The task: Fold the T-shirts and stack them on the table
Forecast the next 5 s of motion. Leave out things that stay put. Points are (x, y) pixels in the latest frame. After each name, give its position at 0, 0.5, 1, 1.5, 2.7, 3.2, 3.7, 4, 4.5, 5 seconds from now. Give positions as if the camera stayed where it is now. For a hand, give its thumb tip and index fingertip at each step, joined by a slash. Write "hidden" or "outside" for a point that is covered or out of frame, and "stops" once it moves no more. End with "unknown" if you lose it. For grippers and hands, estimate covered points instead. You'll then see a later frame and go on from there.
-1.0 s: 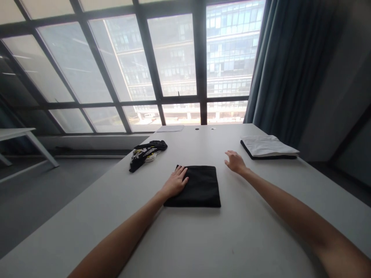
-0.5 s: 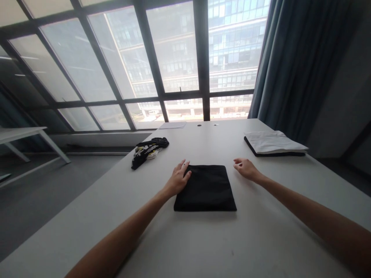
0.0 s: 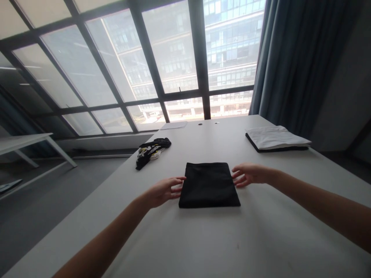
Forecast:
plain black folded T-shirt: (209, 184) (208, 184) (209, 187) (220, 175) (277, 126) (272, 133) (275, 131) (275, 131) (275, 133) (272, 133)
left hand: (183, 182)/(186, 178) (189, 183)/(189, 176) (186, 184)/(188, 177) (204, 178)/(202, 164) (266, 128)/(257, 120) unknown
right hand: (230, 171)/(232, 171) (228, 178)/(229, 177) (228, 182)/(226, 172) (238, 172)/(232, 161) (289, 122)/(288, 116) (287, 129)/(286, 125) (255, 127)/(255, 124) (247, 132)/(249, 127) (254, 129)/(254, 124) (250, 129)/(250, 128)

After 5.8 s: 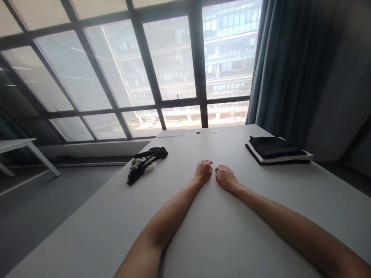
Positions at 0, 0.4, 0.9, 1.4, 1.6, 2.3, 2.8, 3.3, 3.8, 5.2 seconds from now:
black T-shirt with white and yellow print: (145, 161) (145, 161) (149, 159) (153, 162) (151, 162) (150, 159) (167, 170) (177, 173) (200, 186) (201, 188)
left hand: (210, 166)/(213, 163) (165, 161)/(168, 157) (142, 171)/(141, 165) (148, 160)/(148, 158) (162, 167)/(161, 160) (141, 151)/(141, 149) (189, 173)/(187, 170) (175, 173)/(173, 169) (198, 184)/(201, 175) (193, 181)/(192, 186)

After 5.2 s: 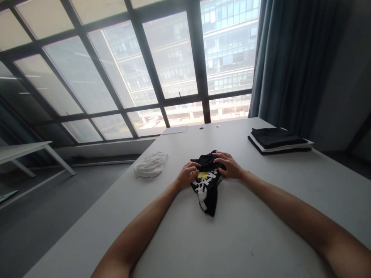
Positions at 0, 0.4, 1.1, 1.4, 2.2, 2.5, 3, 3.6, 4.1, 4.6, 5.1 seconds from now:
black T-shirt with white and yellow print: (206, 178) (207, 178) (212, 173) (212, 173) (213, 170) (211, 164) (214, 152) (210, 152) (211, 152) (210, 156) (210, 162)
left hand: (198, 171)/(198, 176) (198, 171)/(199, 171) (192, 166)/(195, 165) (196, 166)/(192, 174) (203, 167)/(203, 163) (200, 159)/(196, 155) (194, 148)/(195, 144) (194, 166)/(194, 161) (193, 165)/(192, 158) (190, 161)/(187, 157) (193, 163)/(189, 156)
right hand: (220, 168)/(214, 163) (219, 169)/(213, 167) (234, 152)/(234, 146) (231, 154)/(230, 152) (231, 153)/(228, 149) (233, 146)/(230, 143) (233, 138)/(233, 135) (233, 161)/(230, 157) (233, 154)/(231, 155) (225, 167)/(223, 166) (216, 162)/(216, 162)

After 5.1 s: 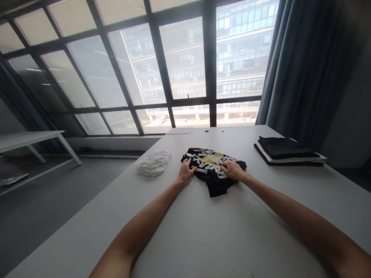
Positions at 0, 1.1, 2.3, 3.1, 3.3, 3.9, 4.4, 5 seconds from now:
black T-shirt with white and yellow print: (213, 167) (214, 178) (208, 159) (210, 160) (213, 161) (220, 169) (219, 170) (217, 171)
left hand: (196, 166)/(192, 158) (205, 174)/(211, 166) (201, 174)/(202, 170) (191, 168)/(193, 161) (191, 169)/(193, 163) (201, 192)/(207, 185) (197, 165)/(199, 159) (203, 175)/(196, 172)
right hand: (220, 167)/(219, 168) (210, 152)/(209, 151) unknown

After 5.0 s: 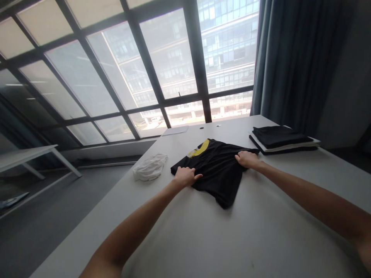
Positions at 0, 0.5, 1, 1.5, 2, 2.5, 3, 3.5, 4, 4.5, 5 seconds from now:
black T-shirt with white and yellow print: (214, 168) (217, 167) (214, 167) (214, 165) (214, 166) (212, 163) (214, 162) (210, 160) (210, 158) (213, 158) (221, 168)
left hand: (201, 173)/(194, 171) (196, 164)/(197, 159) (201, 167)/(198, 161) (191, 161)/(192, 157) (194, 165)/(189, 164) (191, 165)/(188, 160) (190, 163)/(189, 158) (191, 161)/(190, 158) (189, 161)/(189, 159) (185, 157)/(186, 156) (182, 187)/(183, 185)
right hand: (235, 156)/(238, 159) (213, 184)/(211, 177) (230, 170)/(227, 170) (218, 181)/(216, 174) (233, 170)/(227, 167) (234, 163)/(231, 158) (231, 158)/(234, 159) (230, 155)/(231, 150) (233, 153)/(232, 151) (237, 150)/(235, 149) (262, 182)/(261, 186)

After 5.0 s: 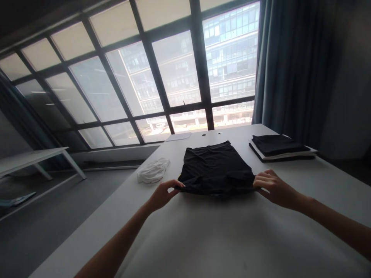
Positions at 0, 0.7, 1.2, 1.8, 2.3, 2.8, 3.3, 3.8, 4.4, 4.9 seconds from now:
black T-shirt with white and yellow print: (214, 170) (216, 184) (213, 184) (213, 184) (214, 188) stops
left hand: (181, 189)/(183, 188) (202, 191)/(202, 188) (194, 182)/(197, 179) (171, 176)/(174, 174) (184, 188)/(186, 181) (198, 192)/(200, 182) (200, 196)/(203, 184) (209, 236)/(222, 213) (205, 213)/(210, 202) (214, 254)/(216, 246)
right hand: (257, 187)/(256, 191) (236, 187)/(236, 186) (240, 176)/(237, 175) (260, 165)/(260, 166) (247, 182)/(242, 175) (237, 190)/(230, 179) (237, 188)/(231, 179) (242, 235)/(222, 213) (242, 181)/(240, 184) (245, 244)/(248, 244)

